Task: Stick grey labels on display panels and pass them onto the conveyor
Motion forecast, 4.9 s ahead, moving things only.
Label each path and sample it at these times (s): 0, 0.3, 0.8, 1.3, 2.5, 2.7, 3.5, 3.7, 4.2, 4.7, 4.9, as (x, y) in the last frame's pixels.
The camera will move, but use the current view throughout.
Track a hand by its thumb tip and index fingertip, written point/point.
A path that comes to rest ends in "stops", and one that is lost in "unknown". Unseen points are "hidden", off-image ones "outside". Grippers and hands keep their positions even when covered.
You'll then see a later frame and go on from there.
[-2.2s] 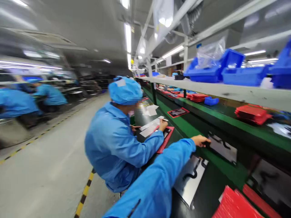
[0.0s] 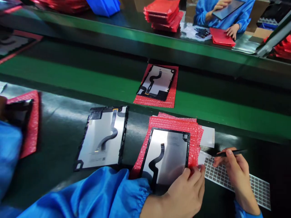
black tweezers: (230, 153) (209, 149) (203, 150) (204, 149) (232, 130) (232, 129) (232, 128) (231, 128) (231, 128) (234, 127) (238, 130)
left hand: (202, 193)/(204, 175) (194, 204)/(190, 178) (184, 189)/(187, 165) (184, 190)/(188, 165) (215, 162)/(212, 135) (211, 162)/(211, 136) (211, 162)/(212, 136) (210, 161)/(212, 137) (210, 161)/(212, 137) (211, 161)/(211, 136) (207, 167)/(204, 147)
right hand: (227, 149)/(223, 151) (205, 146)/(202, 151) (198, 148)/(197, 153) (199, 149)/(197, 153) (227, 126)/(225, 129) (226, 127)/(224, 129) (227, 126)/(225, 128) (227, 126)/(224, 128) (227, 125)/(224, 128) (231, 124)/(228, 128) (236, 126)/(231, 129)

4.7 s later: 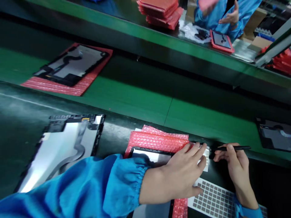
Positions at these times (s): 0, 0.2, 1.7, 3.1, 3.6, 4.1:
display panel with black flex cable: (150, 183) (150, 183) (150, 183) (158, 168) (146, 93) (137, 81)
display panel with black flex cable: (275, 135) (275, 135) (275, 135) (275, 135) (275, 135) (258, 137)
black tweezers: (232, 148) (237, 155) (153, 171) hidden hidden (225, 188)
red bubble-wrap sleeve: (154, 173) (154, 173) (154, 173) outside (159, 110) (182, 99)
left hand: (204, 190)/(205, 157) (199, 206)/(196, 174) outside/(144, 209) (126, 180)/(106, 181) (151, 79)/(147, 79) (205, 107)/(202, 103)
right hand: (228, 144)/(225, 146) (235, 149)/(229, 151) (143, 165)/(150, 171) unknown

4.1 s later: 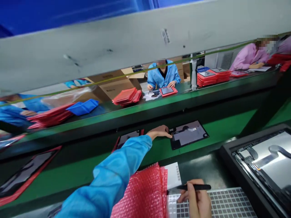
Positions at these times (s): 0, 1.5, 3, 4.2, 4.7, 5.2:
display panel with black flex cable: (188, 134) outside (127, 217) stops
black tweezers: (191, 187) (194, 187) (166, 188) (165, 187) (170, 180) (190, 157)
left hand: (172, 132)/(170, 131) outside outside/(160, 215) outside outside/(158, 215) (185, 214)/(178, 173)
right hand: (191, 183)/(186, 185) (186, 188)/(191, 187) (161, 189)/(162, 195) (160, 189)/(161, 195) (166, 178)/(168, 184) (183, 158)/(187, 158)

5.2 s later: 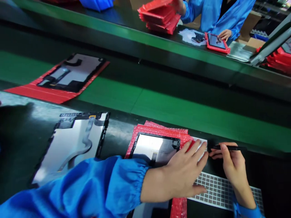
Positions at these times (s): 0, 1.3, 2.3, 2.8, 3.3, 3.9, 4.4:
display panel with black flex cable: (152, 167) (152, 167) (152, 167) (152, 167) (152, 167) (143, 186) outside
black tweezers: (228, 148) (226, 145) (162, 150) (164, 151) (159, 149) (178, 162) (186, 172)
red bubble-wrap sleeve: (154, 167) (154, 167) (154, 167) (154, 167) (154, 167) (154, 180) (137, 209)
left hand: (207, 193)/(207, 154) (203, 187)/(204, 151) (154, 195)/(156, 184) (154, 194)/(147, 200) (145, 195)/(138, 191) (123, 173)/(125, 173) (136, 171)/(136, 147)
right hand: (220, 144)/(219, 145) (220, 140)/(218, 142) (152, 148)/(156, 154) (154, 150)/(157, 154) (150, 145)/(153, 152) (170, 160)/(171, 159) (183, 168)/(182, 165)

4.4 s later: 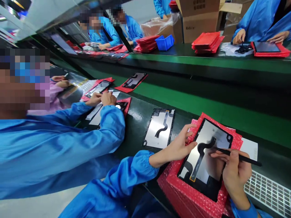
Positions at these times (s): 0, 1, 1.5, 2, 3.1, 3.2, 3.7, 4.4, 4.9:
display panel with black flex cable: (206, 159) (217, 97) (204, 95) stops
display panel with black flex cable: (160, 128) (160, 128) (160, 130) hidden (167, 159) (179, 177) (197, 173) (205, 152) (198, 160)
black tweezers: (236, 156) (279, 155) (287, 160) outside outside (282, 179) (268, 177) (268, 179) (265, 178)
red bubble-wrap sleeve: (205, 162) (216, 100) (204, 98) stops
red bubble-wrap sleeve: hidden (198, 164) (198, 164) (198, 164) (198, 164) (198, 164) (198, 164) (197, 163) (190, 169)
left hand: (198, 144)/(196, 130) (203, 90)/(201, 91) (162, 108)/(159, 109) unknown
right hand: (235, 151)/(231, 152) (283, 150)/(275, 150) unknown

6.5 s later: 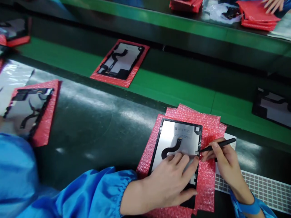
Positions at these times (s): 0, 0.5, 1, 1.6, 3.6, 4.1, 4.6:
black tweezers: (218, 145) (218, 145) (260, 147) (257, 146) (262, 149) (184, 135) (182, 134)
left hand: (196, 194)/(197, 159) (197, 195)/(197, 155) (195, 186)/(195, 156) (230, 185)/(230, 151) (204, 188)/(208, 182) (176, 181)/(175, 162) (177, 176)/(173, 159)
right hand: (212, 142)/(210, 146) (211, 142)/(209, 146) (258, 143)/(252, 145) (251, 142)/(247, 143) (254, 143)/(245, 146) (173, 133)/(175, 137) (171, 134)/(174, 137)

